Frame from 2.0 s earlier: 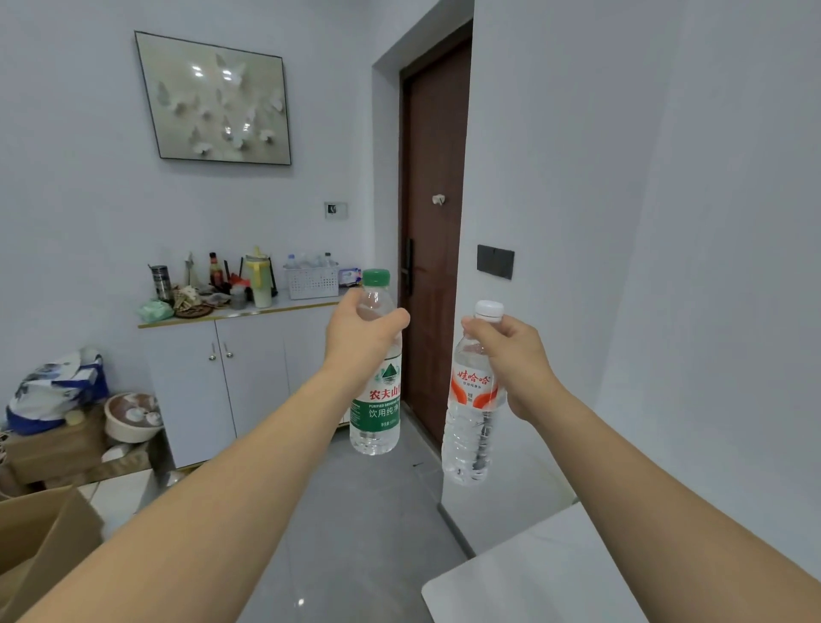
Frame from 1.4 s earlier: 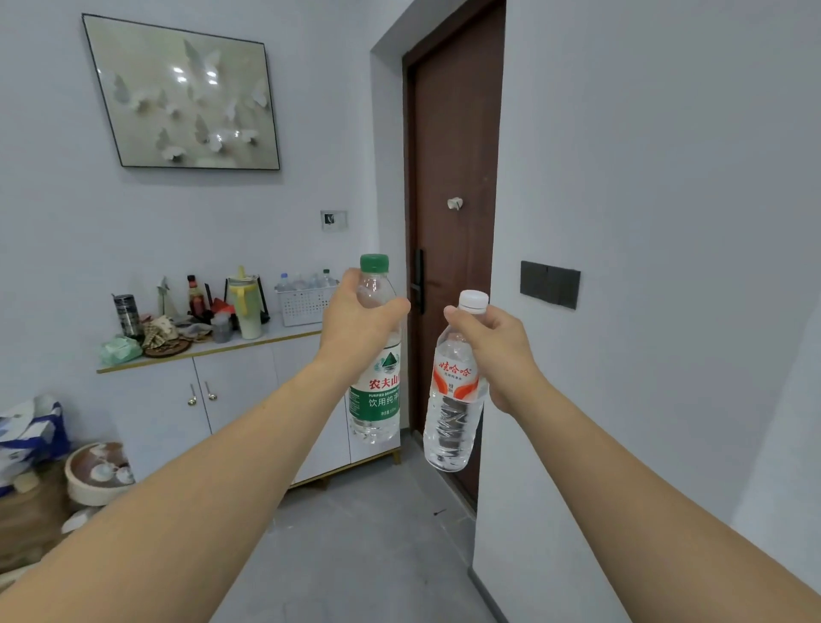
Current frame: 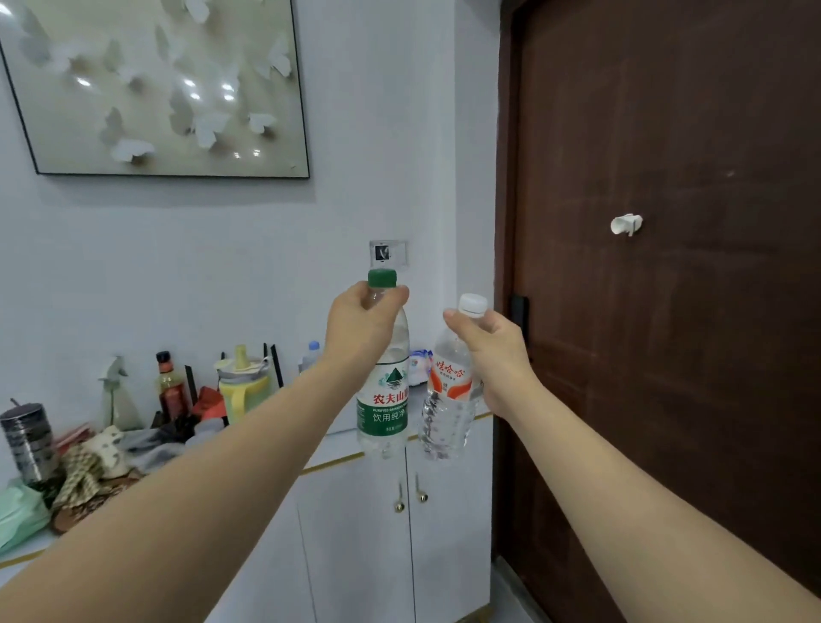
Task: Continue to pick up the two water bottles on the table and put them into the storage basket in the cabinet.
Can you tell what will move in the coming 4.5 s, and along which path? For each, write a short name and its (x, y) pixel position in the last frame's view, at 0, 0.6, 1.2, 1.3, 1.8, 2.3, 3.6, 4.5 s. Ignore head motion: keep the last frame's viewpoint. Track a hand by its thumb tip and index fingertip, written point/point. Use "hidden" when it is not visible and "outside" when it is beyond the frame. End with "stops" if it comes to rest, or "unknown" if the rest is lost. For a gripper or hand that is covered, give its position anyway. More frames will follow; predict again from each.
green-label water bottle: (382, 367) (333, 308) (316, 331) (317, 339) (319, 370) (319, 378) hidden hidden
red-label water bottle with white cap: (452, 379) (389, 317) (350, 331) (346, 338) (339, 365) (339, 372) hidden hidden
left hand: (403, 284)/(400, 288) (336, 261)/(328, 263) (321, 300)/(315, 302) (322, 313)/(315, 315) (317, 349)/(315, 348) (320, 365)/(315, 351) (486, 304)/(487, 301) unknown
right hand: (447, 306)/(453, 307) (387, 275)/(390, 275) (341, 300)/(348, 303) (339, 312)/(345, 314) (327, 354)/(332, 353) (326, 358)/(331, 355) (518, 324)/(543, 313) unknown

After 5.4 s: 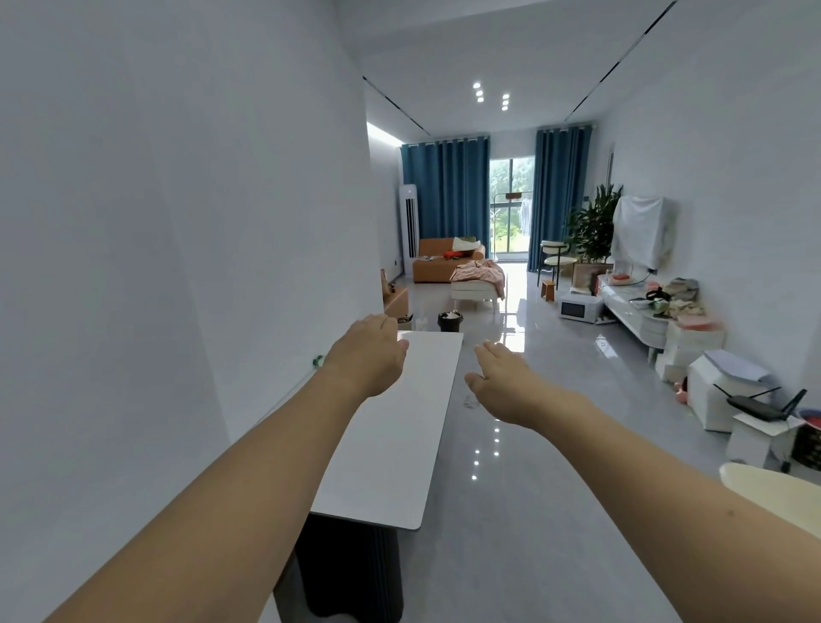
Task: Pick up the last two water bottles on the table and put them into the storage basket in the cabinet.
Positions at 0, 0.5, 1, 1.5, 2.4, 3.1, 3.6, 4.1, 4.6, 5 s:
left hand: (402, 338)/(391, 321) (421, 289)/(414, 287) (457, 278)/(453, 279) (491, 254)/(487, 255) (485, 241)/(482, 243) (424, 244)/(415, 242) (373, 258)/(363, 261) (359, 272)/(350, 276) (334, 298)/(323, 302) (326, 346)/(317, 355)
right hand: (469, 370)/(479, 345) (467, 307)/(474, 292) (491, 291)/(498, 280) (525, 261)/(530, 253) (507, 247)/(509, 244) (443, 249)/(440, 251) (389, 260)/(380, 256) (373, 269)/(366, 268) (347, 299)/(340, 301) (342, 350)/(335, 348)

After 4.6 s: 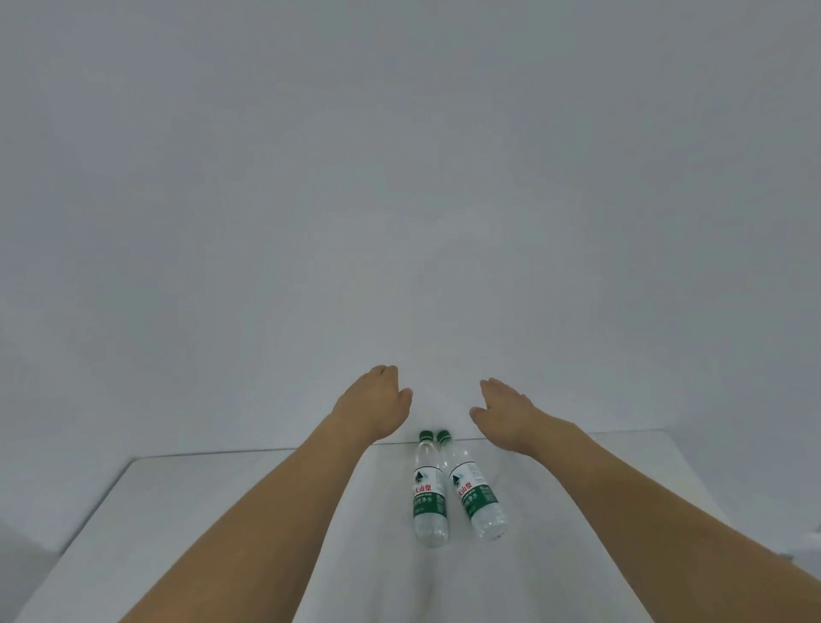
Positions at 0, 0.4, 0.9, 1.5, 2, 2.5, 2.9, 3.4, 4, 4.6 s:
green-label water bottle: (430, 491) (430, 491) (430, 492) (402, 492) (405, 494) (357, 496) (255, 482) outside hidden hidden
green-label water bottle: (472, 487) (472, 487) (467, 485) (459, 477) (464, 484) (445, 476) (390, 469) (211, 574) outside hidden
left hand: (405, 385)/(391, 370) (428, 440)/(411, 435) (441, 455)/(423, 449) (419, 466)/(405, 457) (419, 463)/(405, 455) (373, 450)/(364, 452) (284, 374)/(282, 389) (31, 412)/(33, 433) unknown
right hand: (476, 405)/(484, 387) (453, 479)/(474, 451) (453, 491)/(475, 458) (441, 472)/(467, 448) (443, 471)/(466, 448) (420, 471)/(439, 434) (356, 411)/(385, 383) (157, 416)/(186, 409) outside unknown

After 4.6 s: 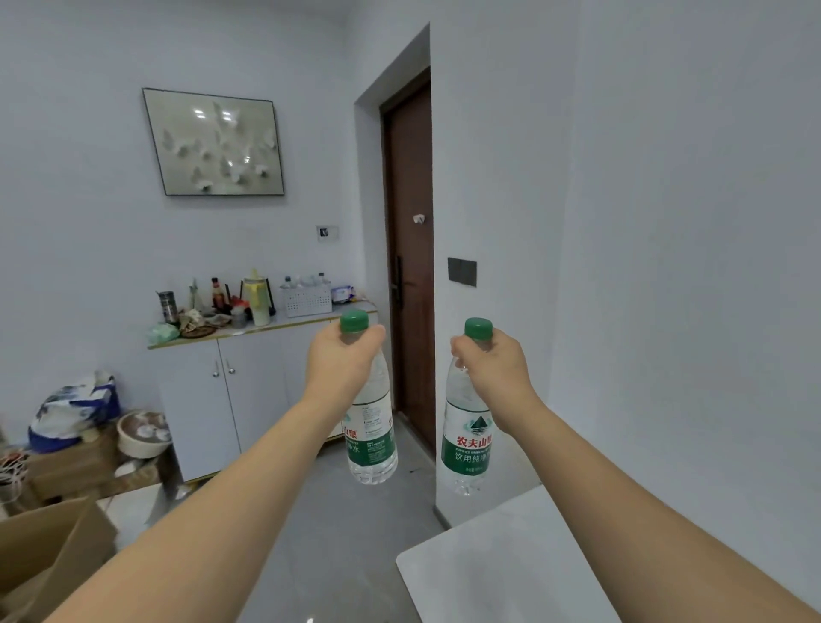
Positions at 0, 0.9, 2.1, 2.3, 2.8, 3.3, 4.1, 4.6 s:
green-label water bottle: (367, 401) (337, 323) (292, 287) (298, 279) (301, 272) (295, 259) (306, 264) (312, 281)
green-label water bottle: (468, 410) (387, 328) (321, 290) (325, 280) (324, 274) (315, 262) (320, 262) (322, 278)
left hand: (379, 326)/(377, 337) (344, 282)/(343, 290) (296, 264)/(296, 271) (301, 257)/(301, 262) (303, 252)/(303, 257) (296, 241)/(296, 245) (306, 250)/(302, 248) (313, 275)/(314, 270)
right hand: (457, 339)/(460, 352) (381, 287)/(382, 291) (317, 267)/(319, 271) (322, 260)/(321, 259) (321, 257)/(320, 257) (314, 245)/(315, 248) (316, 248)/(318, 250) (319, 271)/(321, 269)

